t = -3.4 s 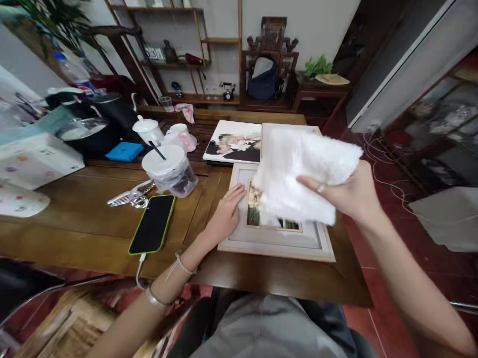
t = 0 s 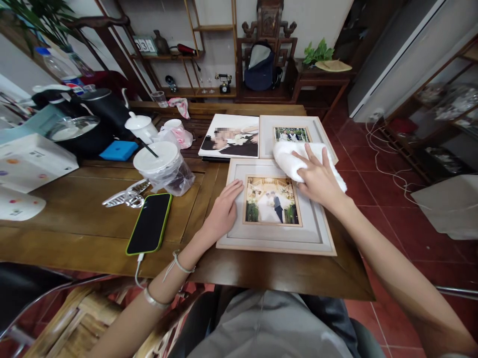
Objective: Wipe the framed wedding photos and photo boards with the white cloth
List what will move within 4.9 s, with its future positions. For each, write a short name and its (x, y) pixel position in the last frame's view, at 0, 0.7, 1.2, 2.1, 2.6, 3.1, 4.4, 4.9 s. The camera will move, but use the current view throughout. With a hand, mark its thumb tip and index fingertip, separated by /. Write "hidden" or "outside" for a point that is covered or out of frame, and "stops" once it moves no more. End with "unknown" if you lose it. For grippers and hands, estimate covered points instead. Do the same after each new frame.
white fluffy cloth: (306, 165) (303, 241) (307, 166) (305, 213) (304, 164) (312, 241) (305, 243) (302, 165)
right hand: (302, 182)/(296, 182) (312, 281)/(300, 289) (306, 186)/(298, 189) (309, 246)/(295, 251) (298, 187)/(288, 187) (332, 275)/(315, 289) (327, 279)/(316, 294) (301, 185)/(293, 187)

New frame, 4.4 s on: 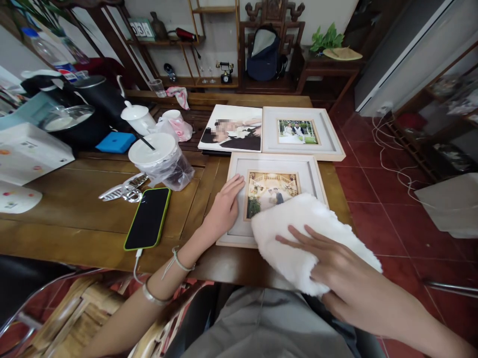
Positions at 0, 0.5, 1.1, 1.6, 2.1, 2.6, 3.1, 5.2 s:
white fluffy cloth: (308, 242) (307, 159) (307, 222) (300, 191) (297, 176) (295, 238) (300, 166) (342, 190)
right hand: (331, 280)/(319, 295) (305, 181)/(297, 183) (320, 263)/(300, 269) (301, 218)/(289, 223) (290, 202)/(276, 201) (310, 283)/(291, 290) (293, 183)/(283, 186) (361, 189)/(343, 197)

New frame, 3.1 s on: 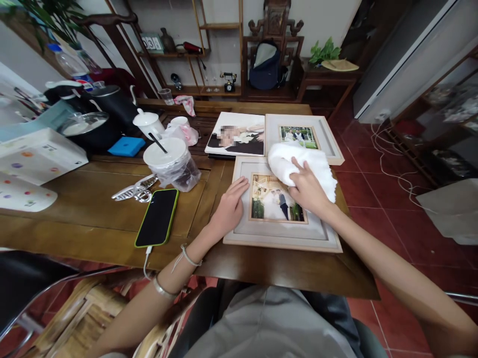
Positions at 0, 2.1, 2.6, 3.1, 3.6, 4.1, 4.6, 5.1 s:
white fluffy cloth: (301, 169) (341, 190) (282, 193) (298, 212) (387, 188) (266, 164) (328, 170) (308, 167)
left hand: (239, 197)/(253, 185) (244, 194)/(253, 184) (246, 189)/(250, 177) (249, 191)/(253, 180) (250, 197)/(257, 184) stops
right hand: (295, 186)/(286, 188) (358, 189)/(342, 197) (260, 221)/(253, 213) (290, 246)/(281, 250) (390, 178)/(398, 152) (264, 176)/(259, 182) (342, 186)/(335, 194) (316, 188)/(316, 195)

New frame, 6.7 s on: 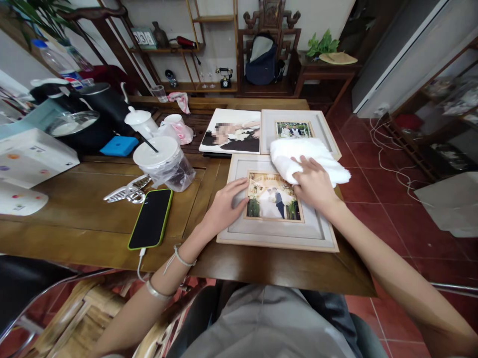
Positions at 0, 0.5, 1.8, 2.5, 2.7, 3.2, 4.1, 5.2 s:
white fluffy cloth: (306, 161) (314, 239) (312, 199) (311, 218) (306, 235) (306, 157) (298, 197) (300, 205)
right hand: (300, 181)/(294, 180) (318, 272)/(311, 279) (307, 224)/(296, 222) (314, 253)/(294, 251) (314, 274)/(292, 277) (307, 180)/(296, 181) (295, 224)/(281, 222) (301, 243)/(283, 242)

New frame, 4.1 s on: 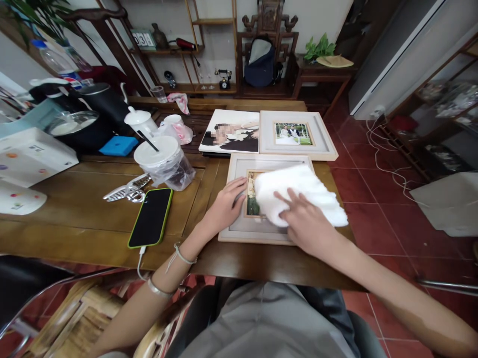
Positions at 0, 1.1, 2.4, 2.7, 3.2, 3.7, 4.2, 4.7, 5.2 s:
white fluffy cloth: (297, 195) (299, 203) (294, 154) (260, 158) (313, 162) (309, 166) (286, 171) (322, 179) (290, 191)
right hand: (294, 222)/(280, 220) (299, 240)/(282, 239) (302, 182)/(290, 184) (258, 178)/(252, 182) (318, 179)/(307, 183) (304, 181)/(294, 181) (286, 190)/(275, 196) (326, 203)/(316, 208) (289, 214)/(275, 214)

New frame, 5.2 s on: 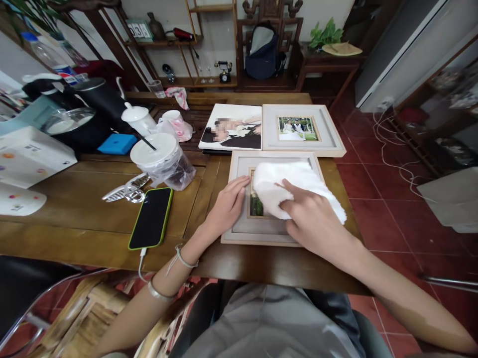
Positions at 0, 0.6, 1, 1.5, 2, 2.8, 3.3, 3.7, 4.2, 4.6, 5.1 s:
white fluffy cloth: (295, 191) (292, 210) (339, 207) (304, 160) (316, 187) (324, 129) (315, 185) (323, 235) (313, 151) (314, 194) (306, 197)
left hand: (245, 188)/(254, 182) (249, 190)/(256, 186) (251, 198)/(255, 185) (251, 198)/(254, 182) (251, 197)/(255, 183) (250, 198)/(255, 183) (250, 195)/(254, 182) stops
right hand: (294, 215)/(279, 215) (280, 242)/(272, 242) (364, 238)/(352, 248) (320, 180)/(312, 183) (316, 214)/(302, 216) (322, 164)/(312, 166) (310, 211)/(299, 208) (320, 268)/(303, 263) (308, 173)/(297, 169) (308, 223)/(291, 222) (303, 226)/(286, 224)

